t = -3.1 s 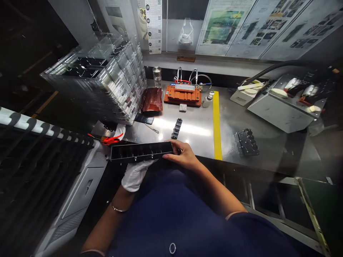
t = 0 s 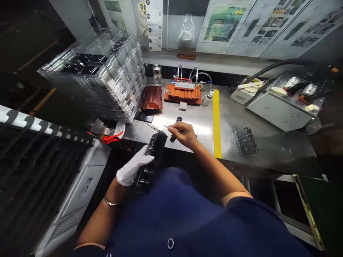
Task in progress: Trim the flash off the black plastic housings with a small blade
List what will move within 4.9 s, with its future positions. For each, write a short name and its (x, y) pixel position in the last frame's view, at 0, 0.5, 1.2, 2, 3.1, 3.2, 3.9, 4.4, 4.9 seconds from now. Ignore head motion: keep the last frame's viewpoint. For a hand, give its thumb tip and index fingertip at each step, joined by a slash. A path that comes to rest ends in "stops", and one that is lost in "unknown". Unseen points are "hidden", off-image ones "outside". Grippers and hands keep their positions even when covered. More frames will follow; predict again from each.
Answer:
long black plastic housing: (151, 161) (144, 176) (145, 177) hidden (148, 164) (148, 164) (150, 156) (151, 159) (147, 160)
small metal trimming blade: (174, 128) (183, 140) (188, 143) (188, 144) (172, 144) (172, 145) (181, 147) (183, 146) (175, 152)
left hand: (154, 154)/(157, 148) (148, 165)/(155, 170) (151, 168)/(158, 172) unknown
right hand: (168, 131)/(167, 133) (171, 151)/(170, 150) (172, 149)/(180, 154) (172, 151)/(181, 155) (162, 140)/(169, 150) (162, 141)/(170, 151) (162, 157)/(168, 151) (162, 168)/(177, 160) (163, 157)/(164, 155)

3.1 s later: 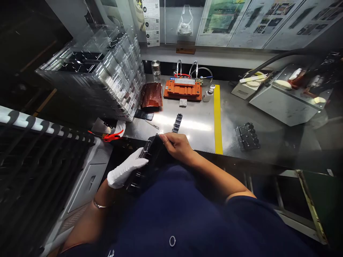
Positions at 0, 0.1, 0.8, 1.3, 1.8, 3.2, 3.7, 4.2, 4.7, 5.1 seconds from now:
long black plastic housing: (147, 161) (147, 161) (149, 153) (151, 156) (146, 157) (148, 168) (147, 162) stops
small metal trimming blade: (170, 141) (171, 141) (179, 144) (182, 142) (173, 148) (182, 144) (173, 153) (170, 148) stops
left hand: (149, 158)/(154, 152) (150, 159)/(154, 152) (152, 162)/(137, 144) (153, 167)/(143, 146) (146, 157)/(140, 144) (143, 168)/(147, 158) (143, 168)/(143, 153) (140, 167)/(148, 158) (141, 166)/(150, 156) (142, 164)/(151, 154)
right hand: (160, 136)/(168, 147) (160, 138)/(169, 147) (160, 153)/(167, 147) (161, 164)/(176, 156) (161, 154)/(163, 152) (165, 149)/(167, 152) (166, 166)/(176, 160) (154, 176)/(166, 160) (153, 174)/(166, 159) (153, 170)/(166, 158)

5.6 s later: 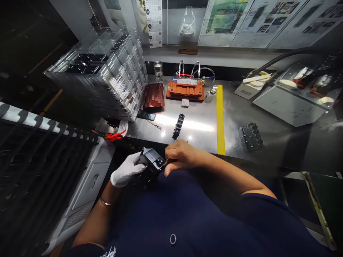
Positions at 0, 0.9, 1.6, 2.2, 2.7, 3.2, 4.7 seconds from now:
long black plastic housing: (150, 166) (152, 157) (143, 147) (148, 148) (146, 146) (145, 149) (151, 162)
small metal trimming blade: (171, 158) (168, 151) (170, 136) (170, 139) (169, 144) (170, 147) (183, 141)
left hand: (146, 167)/(153, 158) (153, 163)/(155, 151) (145, 145)/(148, 139) (149, 149)/(154, 145) (146, 148)/(152, 141) (147, 157)/(148, 143) (149, 153)/(154, 154)
right hand: (164, 178)/(174, 163) (158, 162)/(162, 156) (168, 137)/(162, 136) (169, 139)/(170, 141) (167, 147)/(167, 148) (167, 146)/(169, 154) (173, 152)/(170, 136)

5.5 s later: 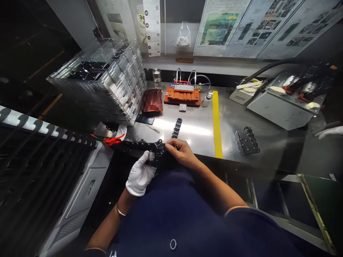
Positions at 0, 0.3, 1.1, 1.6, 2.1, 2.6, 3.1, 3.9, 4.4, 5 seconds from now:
long black plastic housing: (142, 151) (137, 152) (144, 152) (146, 153) (153, 159) (141, 151) (140, 152) (139, 152) (135, 152) (128, 151)
small metal trimming blade: (173, 146) (172, 152) (175, 151) (178, 144) (183, 143) (176, 149) (163, 147) (166, 149) (166, 146) (163, 153)
left hand: (147, 154)/(147, 146) (141, 158)/(142, 146) (147, 158)/(149, 146) (146, 156)/(145, 151) (148, 159)/(151, 152) (139, 154)/(138, 148) (140, 155)/(139, 147) (141, 156)/(143, 143) unknown
right hand: (164, 145)/(165, 150) (166, 151)/(169, 154) (160, 165)/(169, 158) (166, 144)/(167, 149) (168, 154)/(179, 155) (174, 149)/(176, 157) (158, 146)/(157, 154) (163, 150)/(161, 153) (163, 146)/(160, 150) (161, 152)/(165, 162)

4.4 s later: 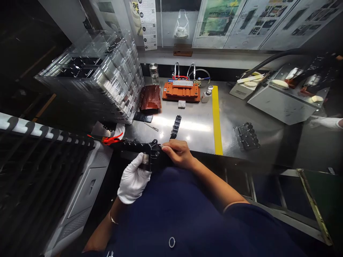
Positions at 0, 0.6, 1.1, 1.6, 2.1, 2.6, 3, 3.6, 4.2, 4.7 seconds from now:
long black plastic housing: (132, 153) (124, 154) (123, 154) (133, 153) (130, 154) (130, 153) (146, 154) (144, 151) (144, 151) (148, 154)
small metal trimming blade: (165, 146) (162, 154) (162, 151) (168, 139) (178, 151) (177, 152) (185, 150) (182, 148) (181, 151) (179, 144)
right hand: (162, 147)/(159, 151) (159, 154)/(164, 163) (159, 150)/(174, 157) (165, 143)/(162, 137) (162, 150)/(167, 156) (162, 151)/(169, 159) (167, 158)/(177, 162) (166, 160)/(177, 162) (166, 165)/(180, 165) (161, 172)/(172, 158)

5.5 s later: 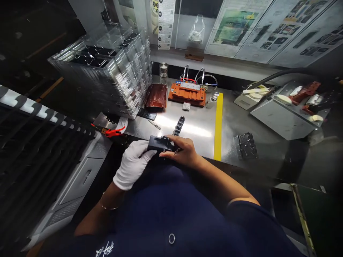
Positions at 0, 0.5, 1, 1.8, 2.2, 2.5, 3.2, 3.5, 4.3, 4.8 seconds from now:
long black plastic housing: (159, 146) (159, 166) (158, 166) (160, 166) (160, 165) (160, 164) (162, 168) (160, 168) (157, 158) (157, 157)
small metal trimming blade: (177, 149) (174, 154) (170, 152) (171, 155) (170, 158) (173, 156) (173, 164) (171, 162) (169, 152) (168, 158)
left hand: (154, 151)/(151, 146) (159, 155)/(157, 157) (156, 155)/(155, 157) (158, 156)/(157, 158) (158, 155)/(156, 159) (158, 154)/(155, 158) (161, 157)/(159, 161) (159, 157)/(157, 160) (154, 146)/(152, 151) (153, 141)/(152, 150)
right hand: (160, 156)/(162, 137) (166, 154)/(162, 155) (168, 149)/(169, 159) (168, 153)/(173, 162) (168, 158)/(177, 166) (172, 155)/(175, 165) (172, 164)/(185, 168) (171, 178)/(174, 170) (162, 164)/(170, 155) (167, 163)/(175, 163)

